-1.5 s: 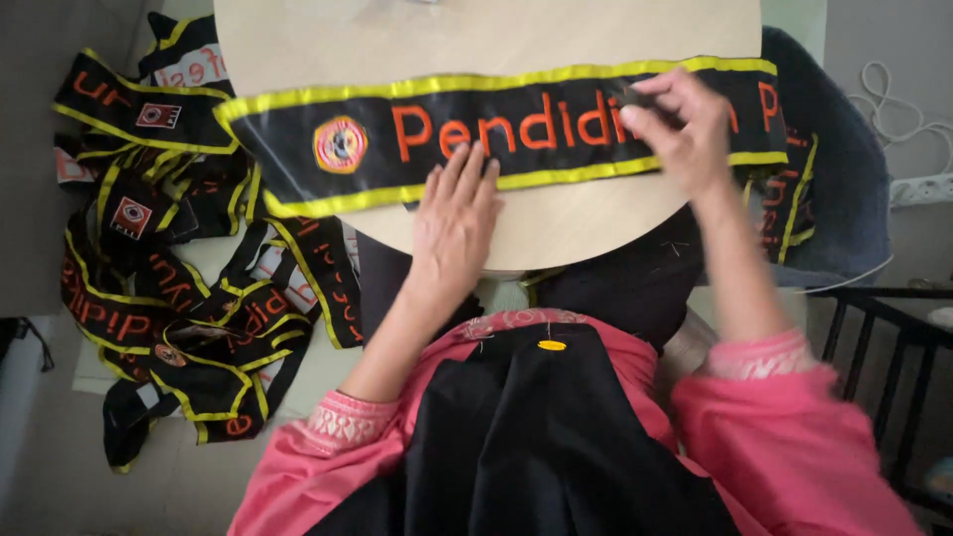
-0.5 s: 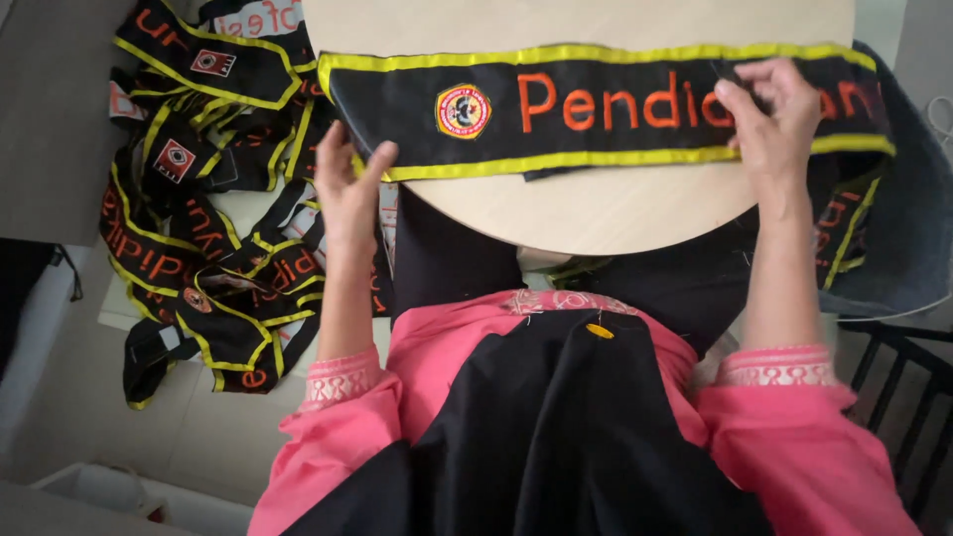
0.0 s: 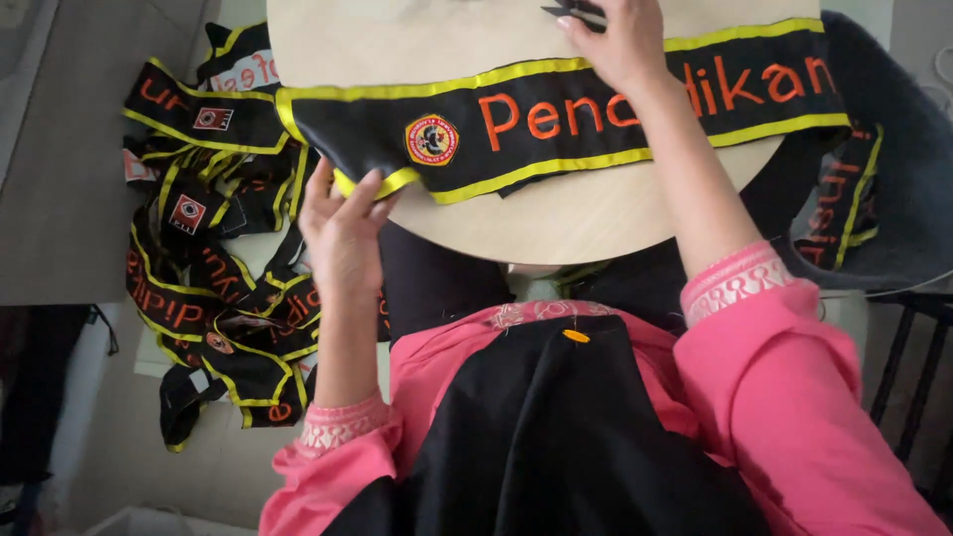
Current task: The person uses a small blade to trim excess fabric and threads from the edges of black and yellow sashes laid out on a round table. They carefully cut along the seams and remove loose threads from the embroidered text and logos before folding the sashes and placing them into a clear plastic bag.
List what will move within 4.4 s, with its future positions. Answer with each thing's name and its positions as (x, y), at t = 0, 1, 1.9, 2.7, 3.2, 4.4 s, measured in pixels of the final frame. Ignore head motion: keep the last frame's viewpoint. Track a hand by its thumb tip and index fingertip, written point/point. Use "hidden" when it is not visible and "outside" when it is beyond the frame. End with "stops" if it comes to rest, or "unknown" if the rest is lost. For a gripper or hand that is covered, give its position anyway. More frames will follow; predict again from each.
black and yellow embroidered sash: (581, 116) (669, 123) (628, 110) (626, 117) (626, 115) (492, 136)
black thread snips: (666, 58) (591, 19) stops
left hand: (375, 174)/(343, 146) (397, 144)/(345, 102) (402, 143)/(358, 89) (355, 105)/(359, 104) (371, 92)/(372, 97) (142, 172)/(109, 175)

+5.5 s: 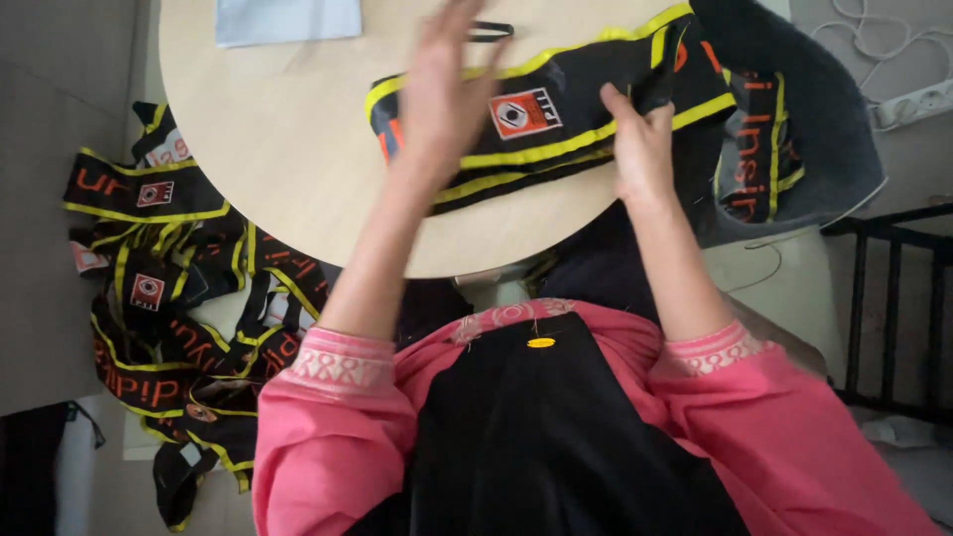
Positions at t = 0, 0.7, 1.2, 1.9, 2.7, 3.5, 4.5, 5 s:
black and yellow embroidered sash: (543, 116) (534, 134) (529, 135) (530, 138) (530, 108) (488, 69) stops
black thread snips: (488, 30) (488, 30) (488, 30) (488, 30) (488, 30) outside outside outside
left hand: (518, 49)/(494, 10) (448, 123)/(427, 122) (444, 129)/(399, 129) (437, 144)/(412, 116) (544, 1)/outside outside stops
right hand: (609, 89)/(630, 82) (640, 65)/(653, 80) (656, 52)/(661, 84) (632, 60)/(635, 70) outside outside outside outside

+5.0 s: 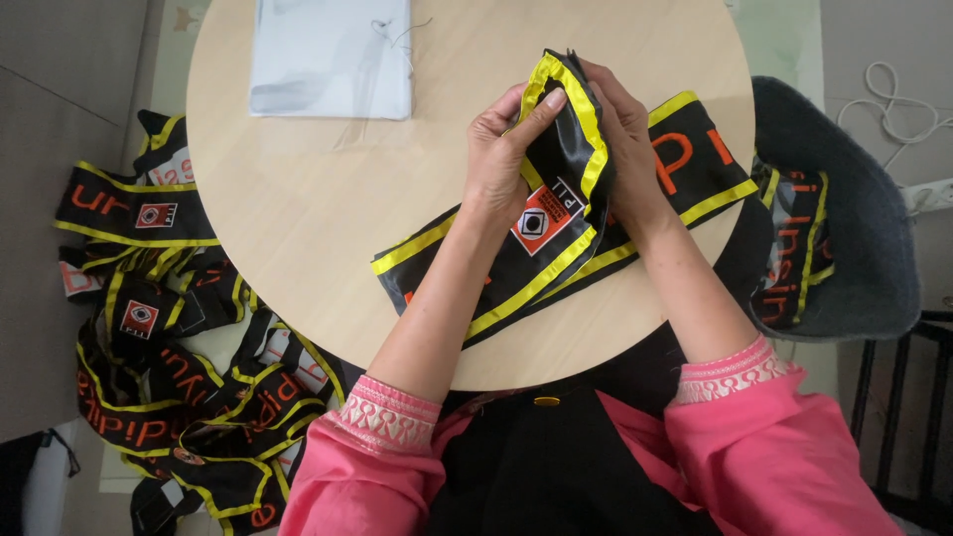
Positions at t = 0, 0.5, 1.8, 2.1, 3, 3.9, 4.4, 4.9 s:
black and yellow embroidered sash: (557, 208) (557, 210) (569, 224) (579, 231) (559, 245) (565, 258) (563, 257) (562, 267)
black thread snips: (578, 64) (577, 62) (588, 87) stops
left hand: (561, 102)/(560, 86) (559, 100)/(560, 82) (603, 133)/(591, 109) (620, 192)/(589, 117) (483, 343)/(478, 343) (485, 371)/(477, 374) (452, 313)/(364, 262) (447, 322)/(420, 275)
right hand: (589, 91)/(553, 68) (590, 92)/(557, 67) (639, 79)/(596, 80) (666, 135)/(679, 167) (670, 164)/(674, 182) (682, 171)/(694, 194) (676, 179)/(706, 176) (525, 339)/(582, 232)

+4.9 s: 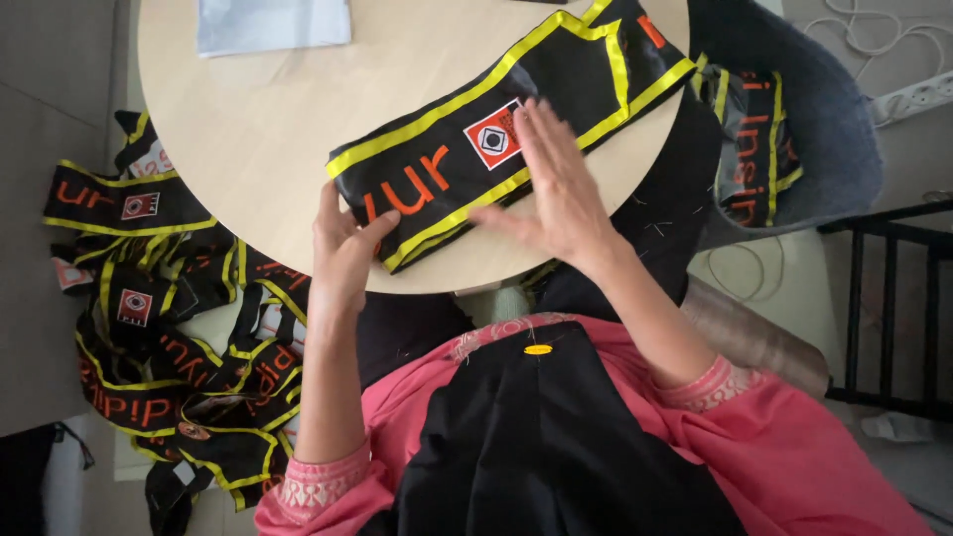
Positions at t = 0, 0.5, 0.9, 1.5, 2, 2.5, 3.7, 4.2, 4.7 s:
black and yellow embroidered sash: (499, 141) (581, 66) (569, 60) (581, 89) (535, 188) (512, 167) (524, 138) (555, 100) (570, 81)
clear plastic bag: hidden hidden hidden hidden hidden hidden hidden (309, 68) (335, 127)
left hand: (395, 209)/(366, 170) (543, 98)/(474, 66) (534, 107)/(506, 99) (536, 119)/(524, 136) (478, 180)/(478, 165) (469, 172)/(455, 155) (320, 107)/(303, 54) (365, 127)/(362, 79) (381, 231)/(398, 199)
right hand: (471, 214)/(516, 108) (547, 87)/(555, 84) (538, 92)/(558, 101) (567, 162)/(594, 182) (567, 199)/(542, 172) (564, 137)/(545, 131) (568, 160)/(571, 131) (572, 120)/(592, 113) (594, 107)/(622, 103)

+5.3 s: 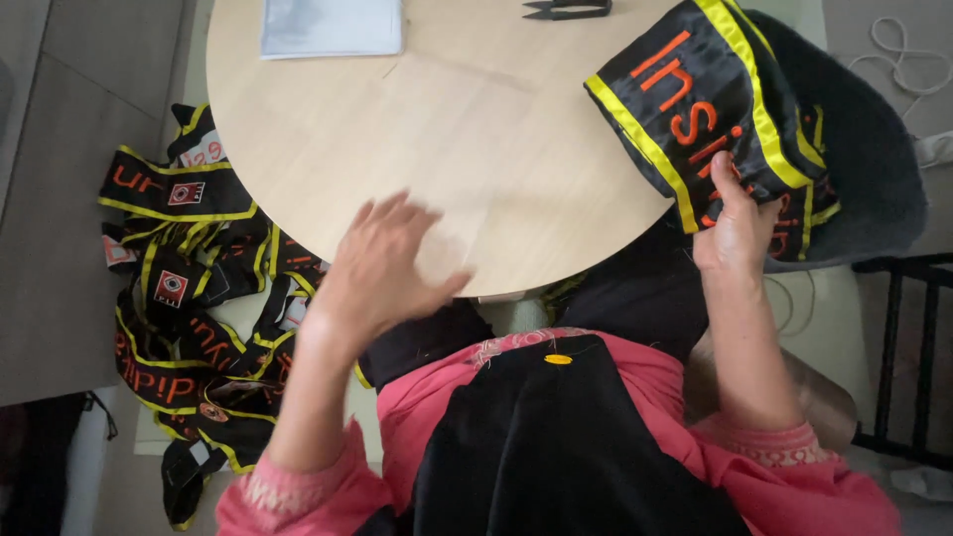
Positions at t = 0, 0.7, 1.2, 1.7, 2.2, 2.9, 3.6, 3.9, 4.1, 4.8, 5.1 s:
black and yellow embroidered sash: (700, 112) (684, 121) (698, 119) (776, 102) (696, 138) (669, 162) (642, 190) (649, 185) (627, 180) (573, 235) (560, 244)
clear plastic bag: (447, 164) (465, 186) (496, 194) (503, 116) (444, 190) (423, 195) (420, 191) (421, 192) (424, 191) (430, 155) (426, 135)
left hand: (468, 268)/(440, 214) (489, 148)/(483, 133) (519, 120)/(508, 101) (526, 83)/(539, 82) (569, 236)/(522, 192) (486, 185)/(501, 168) (507, 185)/(506, 189) (499, 187)/(503, 188) (505, 189)/(510, 188) (507, 164)/(511, 154) (515, 144)/(521, 133)
right hand: (718, 156)/(753, 155) (703, 169)/(746, 161) (719, 168)/(756, 152) (786, 156)/(824, 128) (724, 190)/(768, 168) (702, 214)/(725, 200) (687, 226)/(704, 205) (697, 232)/(717, 213) (675, 231)/(694, 217) (614, 287)/(597, 256) (618, 288)/(576, 270)

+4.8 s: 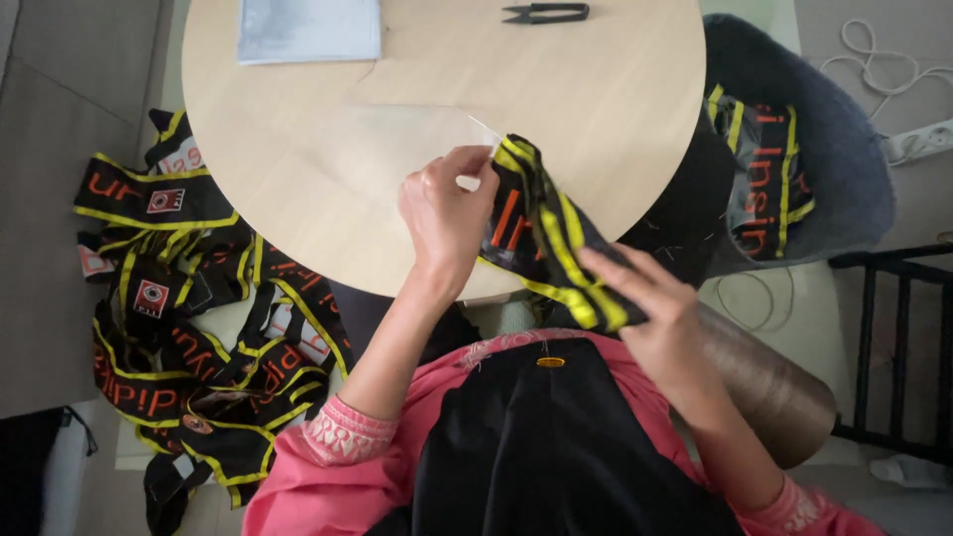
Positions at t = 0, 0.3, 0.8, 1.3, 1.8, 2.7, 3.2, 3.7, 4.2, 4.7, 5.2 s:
black and yellow embroidered sash: (551, 238) (539, 247) (545, 213) (544, 211) (540, 210) (508, 164) (497, 134) (497, 134) (497, 134) (497, 134) (485, 134)
clear plastic bag: (410, 161) (405, 141) (432, 147) (471, 138) (509, 170) (508, 171) (505, 147) (501, 151) (504, 147) (508, 152) (488, 151)
left hand: (486, 169)/(490, 159) (493, 149)/(498, 139) (481, 210)/(447, 183) (509, 195)/(493, 174) (543, 190)/(538, 183) (571, 211)/(535, 196) (517, 250)/(501, 199) (483, 253)/(434, 207) (471, 262)/(425, 199) (465, 263)/(430, 200) (438, 204)/(400, 161)
right hand: (593, 289)/(575, 258) (597, 289)/(556, 272) (592, 258)/(591, 233) (575, 285)/(583, 262) (572, 276)/(583, 260) (538, 219)/(554, 235) (565, 249)/(557, 251) (520, 235)/(517, 230) (469, 271)/(474, 249) (476, 261)/(486, 255) (503, 339)/(522, 333)

